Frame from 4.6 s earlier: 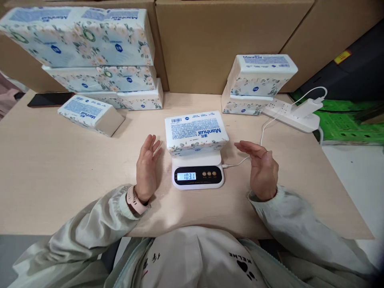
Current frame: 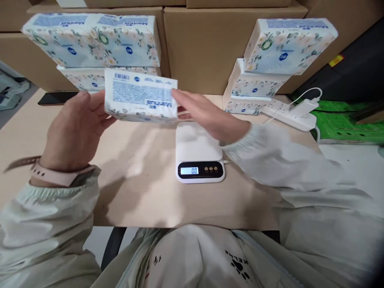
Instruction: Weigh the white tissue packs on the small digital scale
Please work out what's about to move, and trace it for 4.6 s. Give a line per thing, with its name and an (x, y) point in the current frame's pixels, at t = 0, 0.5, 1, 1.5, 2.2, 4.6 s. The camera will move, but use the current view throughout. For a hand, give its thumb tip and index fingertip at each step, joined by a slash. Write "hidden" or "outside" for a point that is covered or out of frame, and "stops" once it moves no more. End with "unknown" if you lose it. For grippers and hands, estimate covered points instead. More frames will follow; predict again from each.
white floral tissue pack: (142, 96) (204, 132) (200, 133) stops
white floral tissue pack: (126, 41) (126, 41) (126, 41) (126, 41) (126, 41) (165, 67)
left hand: (88, 88)/(121, 98) (178, 138)/(192, 125) (153, 136)/(159, 134) (149, 137)/(157, 137) (146, 133)/(156, 137) (99, 62)/(131, 76)
right hand: (176, 92)/(174, 99) (234, 128)/(217, 126) (261, 139)/(252, 128) (262, 143)/(251, 134) (248, 145)/(238, 137) unknown

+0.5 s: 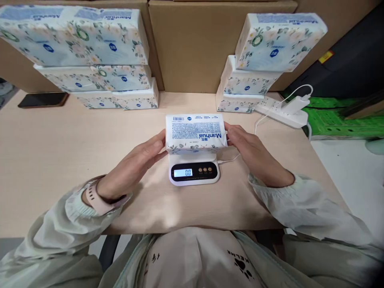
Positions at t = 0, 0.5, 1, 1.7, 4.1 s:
white floral tissue pack: (108, 37) (108, 37) (108, 37) (108, 37) (147, 63)
left hand: (166, 141)/(182, 126) (143, 138)/(150, 135) (139, 139)/(148, 139) (133, 136)/(146, 139) (64, 60)/(109, 75)
right hand: (226, 128)/(209, 125) (253, 138)/(245, 126) (255, 142)/(243, 133) (241, 144)/(231, 136) unknown

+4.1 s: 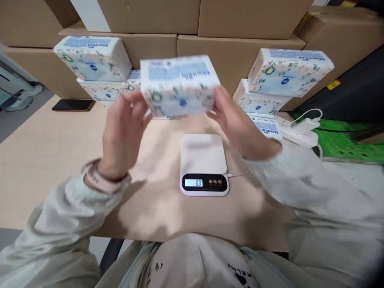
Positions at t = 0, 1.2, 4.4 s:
white floral tissue pack: (180, 86) (272, 116) (272, 116)
white floral tissue pack: (133, 84) (133, 84) (186, 108)
left hand: (127, 84)/(150, 93) (157, 148)/(162, 148) (150, 115)/(173, 106)

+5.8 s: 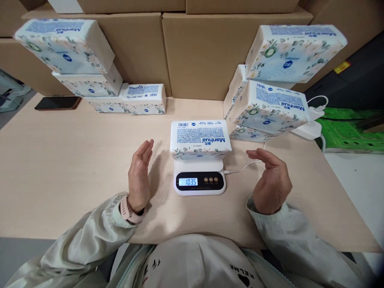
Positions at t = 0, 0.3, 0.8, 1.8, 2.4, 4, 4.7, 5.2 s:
white floral tissue pack: (200, 139) (200, 139) (200, 139) (198, 140) (329, 70) (302, 76) stops
white floral tissue pack: (143, 99) (143, 99) (143, 99) (143, 99) (143, 99) (167, 105) (204, 141) (204, 141)
left hand: (139, 157)/(148, 142) (139, 157)/(149, 143) (139, 157)/(152, 144) (161, 159)/(172, 142) (276, 109)/(308, 57) (125, 106)/(148, 99) (150, 160)/(154, 138) (144, 161)/(154, 144)
right hand: (271, 167)/(256, 151) (269, 167)/(254, 150) (259, 165)/(242, 150) (223, 166)/(226, 137) (308, 114)/outside (196, 103)/(185, 95) (266, 167)/(266, 145) (265, 164)/(254, 149)

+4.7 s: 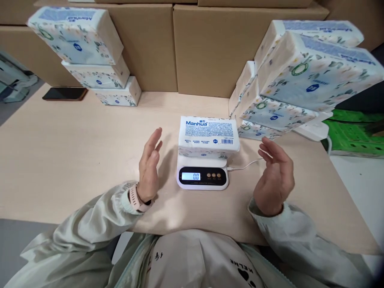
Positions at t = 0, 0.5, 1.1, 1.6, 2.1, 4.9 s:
white floral tissue pack: (76, 36) (76, 36) (76, 36) (76, 36) (76, 36) (111, 20)
left hand: (155, 151)/(159, 130) (149, 152)/(158, 136) (150, 151)/(160, 139) (152, 151)/(162, 141) (152, 152)/(164, 141) unknown
right hand: (270, 163)/(272, 141) (270, 161)/(259, 146) (268, 161)/(251, 148) (270, 161)/(245, 152) (269, 161)/(244, 152) (139, 17)/(133, 22)

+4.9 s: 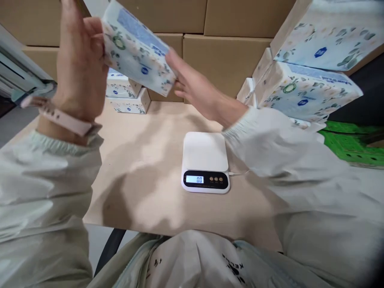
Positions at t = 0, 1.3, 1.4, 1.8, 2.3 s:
white floral tissue pack: (138, 50) (211, 143) stops
right hand: (163, 51)/(154, 51) (273, 170)/(260, 152) (271, 170)/(257, 152) (266, 170)/(251, 154) (258, 167)/(243, 153)

